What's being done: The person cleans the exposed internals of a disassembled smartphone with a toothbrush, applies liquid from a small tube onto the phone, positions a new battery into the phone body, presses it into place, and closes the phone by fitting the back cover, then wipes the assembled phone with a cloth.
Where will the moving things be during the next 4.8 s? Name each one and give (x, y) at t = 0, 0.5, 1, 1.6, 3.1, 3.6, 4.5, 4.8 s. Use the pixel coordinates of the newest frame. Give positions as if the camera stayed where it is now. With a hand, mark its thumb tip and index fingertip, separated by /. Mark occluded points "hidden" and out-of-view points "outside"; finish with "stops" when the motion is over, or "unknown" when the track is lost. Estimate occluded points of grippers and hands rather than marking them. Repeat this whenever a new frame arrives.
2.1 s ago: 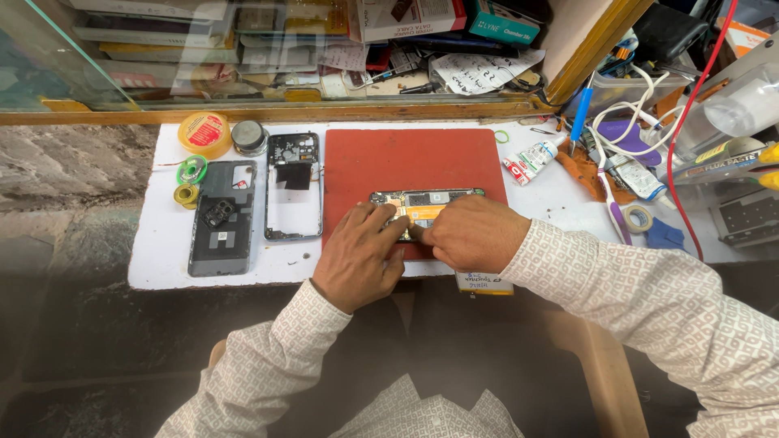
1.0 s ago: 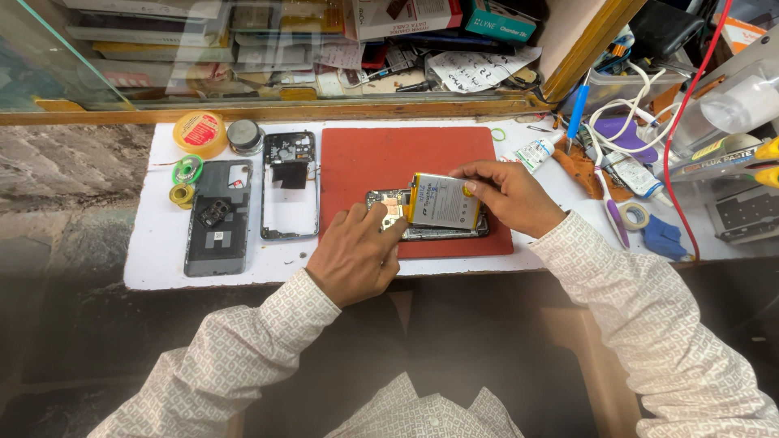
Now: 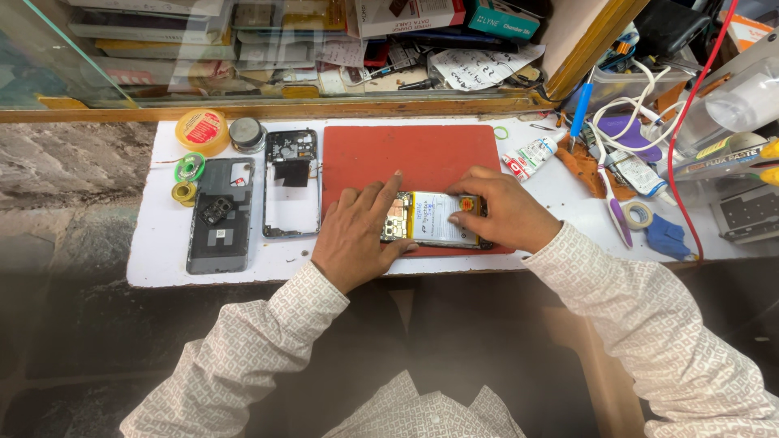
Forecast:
opened smartphone body: (431, 219) (429, 217) (431, 217) (440, 198) (425, 159) (425, 159) (431, 174) (431, 180)
silver phone battery with yellow edges: (443, 218) (441, 217) (441, 215) (454, 202) (425, 176) (425, 176) (429, 200) (429, 204)
left hand: (414, 249)/(396, 175) (413, 244)/(416, 202) (411, 241)/(416, 203) (417, 231)/(367, 155) (430, 166)/(420, 147) (429, 166)/(423, 144) (452, 175)/(449, 158) (451, 178)/(451, 161)
right hand: (454, 222)/(449, 195) (451, 225)/(446, 195) (446, 244)/(440, 191) (453, 222)/(447, 173) (446, 140)/(465, 111) (446, 140)/(476, 126) (438, 202)/(442, 178) (439, 205)/(444, 180)

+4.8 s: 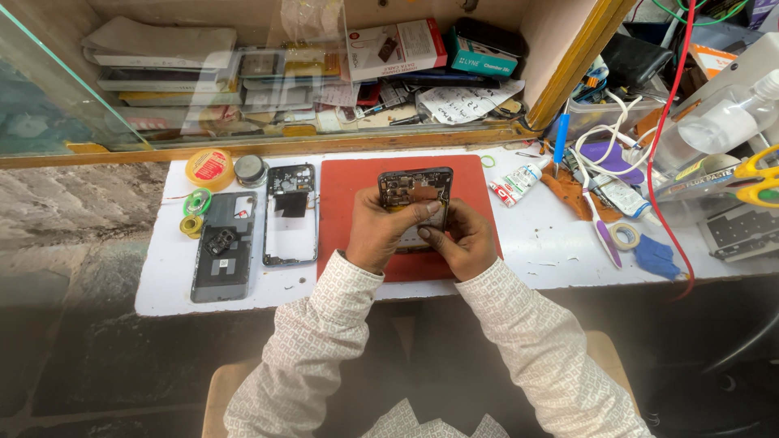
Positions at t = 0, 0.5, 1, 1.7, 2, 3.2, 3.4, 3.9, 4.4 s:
opened smartphone body: (414, 209) (417, 205) (415, 210) (417, 206) (418, 206) (419, 239) (419, 241) (417, 240) (413, 246)
silver phone battery with yellow edges: (413, 232) (412, 225) (412, 230) (411, 225) (413, 225) (425, 240) (422, 240) (418, 238) (409, 252)
left hand: (431, 208)/(431, 192) (424, 213)/(424, 191) (419, 209)/(422, 194) (406, 204)/(403, 193) (407, 209)/(405, 194) (380, 271)/(371, 218) (379, 268)/(369, 216) (382, 268)/(367, 217) (335, 243)/(314, 229)
right hand: (424, 233)/(428, 210) (423, 227)/(426, 207) (421, 236)/(424, 210) (421, 230)/(425, 209) (422, 231)/(425, 209) (426, 240)/(409, 214) (426, 241)/(414, 207) (420, 259)/(416, 231) (414, 265)/(411, 241)

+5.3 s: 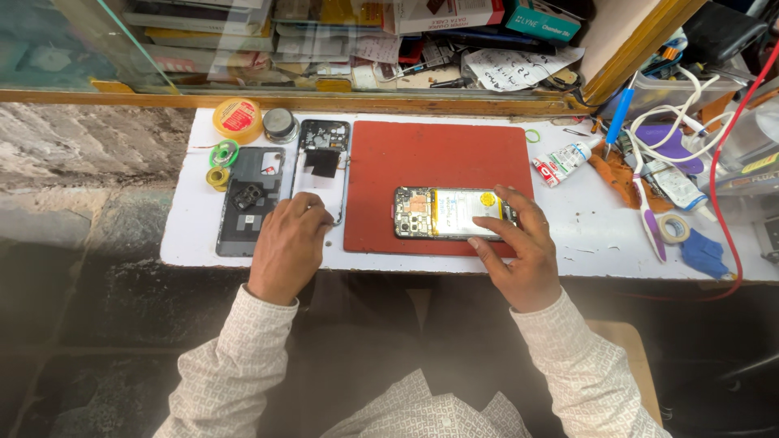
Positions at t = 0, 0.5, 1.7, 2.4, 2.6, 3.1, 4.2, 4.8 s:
phone mid-frame with blue rim: (320, 173) (342, 144) (395, 165) (407, 163) (407, 167) (421, 187) (422, 195) (420, 198)
left hand: (326, 225)/(326, 220) (354, 225)/(355, 223) (381, 197)/(395, 164) (386, 179)/(389, 168) (396, 179)/(396, 168) (383, 194)/(377, 182) (388, 205)/(378, 181) (386, 202)/(383, 182)
right hand: (473, 243)/(477, 222) (421, 242)/(418, 211) (440, 206)/(431, 189) (446, 204)/(447, 183) (450, 206)/(446, 186) (467, 208)/(451, 199) (465, 223)/(453, 213) (471, 240)/(450, 232)

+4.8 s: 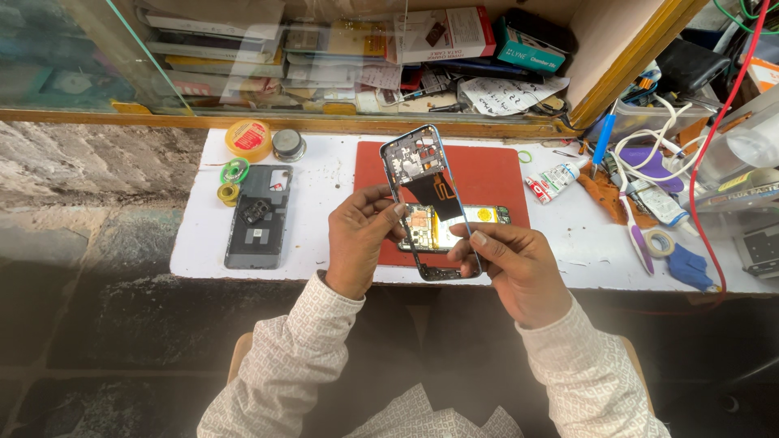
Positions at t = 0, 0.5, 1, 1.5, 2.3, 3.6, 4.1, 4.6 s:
phone mid-frame with blue rim: (431, 202) (426, 210) (425, 216) (447, 210) (467, 226) (494, 182) (494, 187) (481, 212)
left hand: (399, 206)/(395, 189) (406, 205)/(401, 191) (408, 206)/(403, 194) (413, 212)/(409, 192) (395, 233)/(408, 195) unknown
right hand: (480, 238)/(459, 233) (460, 259)/(453, 232) (456, 264)/(443, 234) (497, 246)/(446, 238) (499, 259)/(508, 196) (517, 222)/(550, 170) (517, 227)/(551, 173) (511, 245)/(531, 183)

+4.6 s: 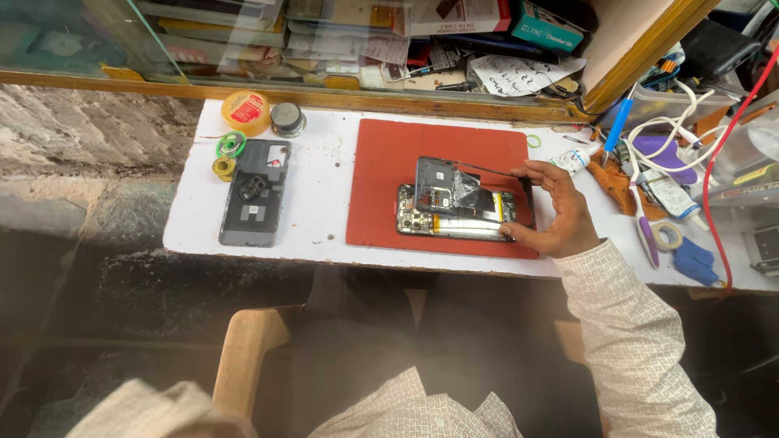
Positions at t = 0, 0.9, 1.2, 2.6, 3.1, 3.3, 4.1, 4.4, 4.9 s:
opened smartphone body: (456, 214) (456, 211) (456, 209) (458, 203) (454, 183) (457, 181) (446, 174) (443, 170) (442, 166)
silver phone battery with yellow edges: (467, 218) (468, 210) (468, 208) (469, 198) hidden hidden hidden hidden hidden
phone mid-frame with blue rim: (475, 195) (457, 208) (458, 206) (458, 202) (455, 180) (457, 178) (446, 170) (442, 167) (441, 163)
left hand: (306, 371)/(277, 371) (407, 238)/(407, 183) (406, 235)/(408, 186) (405, 220)/(410, 178) (413, 190)/(415, 169) (414, 185)/(414, 168) (420, 179)/(428, 155) (421, 172)/(428, 158) (418, 168)/(427, 156)
right hand: (504, 230)/(528, 165) (490, 243)/(506, 176) (490, 242)/(501, 181) (502, 224)/(492, 191) (508, 192)/(494, 177) (497, 191)/(489, 170) (457, 176)/(457, 168) (450, 174)/(451, 163) (452, 170)/(455, 156)

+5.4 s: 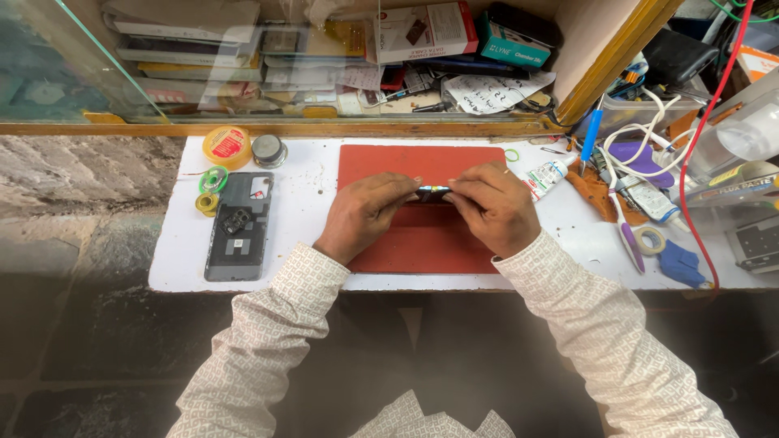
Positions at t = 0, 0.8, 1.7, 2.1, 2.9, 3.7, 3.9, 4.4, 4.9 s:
opened smartphone body: (438, 192) (441, 196) (445, 194) (434, 193) (419, 206) (400, 210) (400, 210) (389, 211) (400, 221)
phone mid-frame with blue rim: (438, 190) (441, 192) (445, 189) (434, 189) (422, 203) (400, 204) (400, 203) (389, 200) (400, 218)
left hand: (409, 197)/(415, 184) (405, 200)/(413, 186) (405, 196)/(409, 183) (446, 204)/(455, 184) (434, 212)/(437, 195) (388, 208)/(394, 192) (386, 207)/(389, 192) (334, 198)/(340, 184) (380, 224)/(379, 211)
right hand: (452, 196)/(455, 184) (480, 198)/(483, 187) (497, 198)/(503, 184) (490, 197)/(495, 182) (467, 216)/(478, 191) (427, 218)/(429, 195) (424, 217)/(429, 195) (421, 217)/(423, 202) (431, 225)/(430, 215)

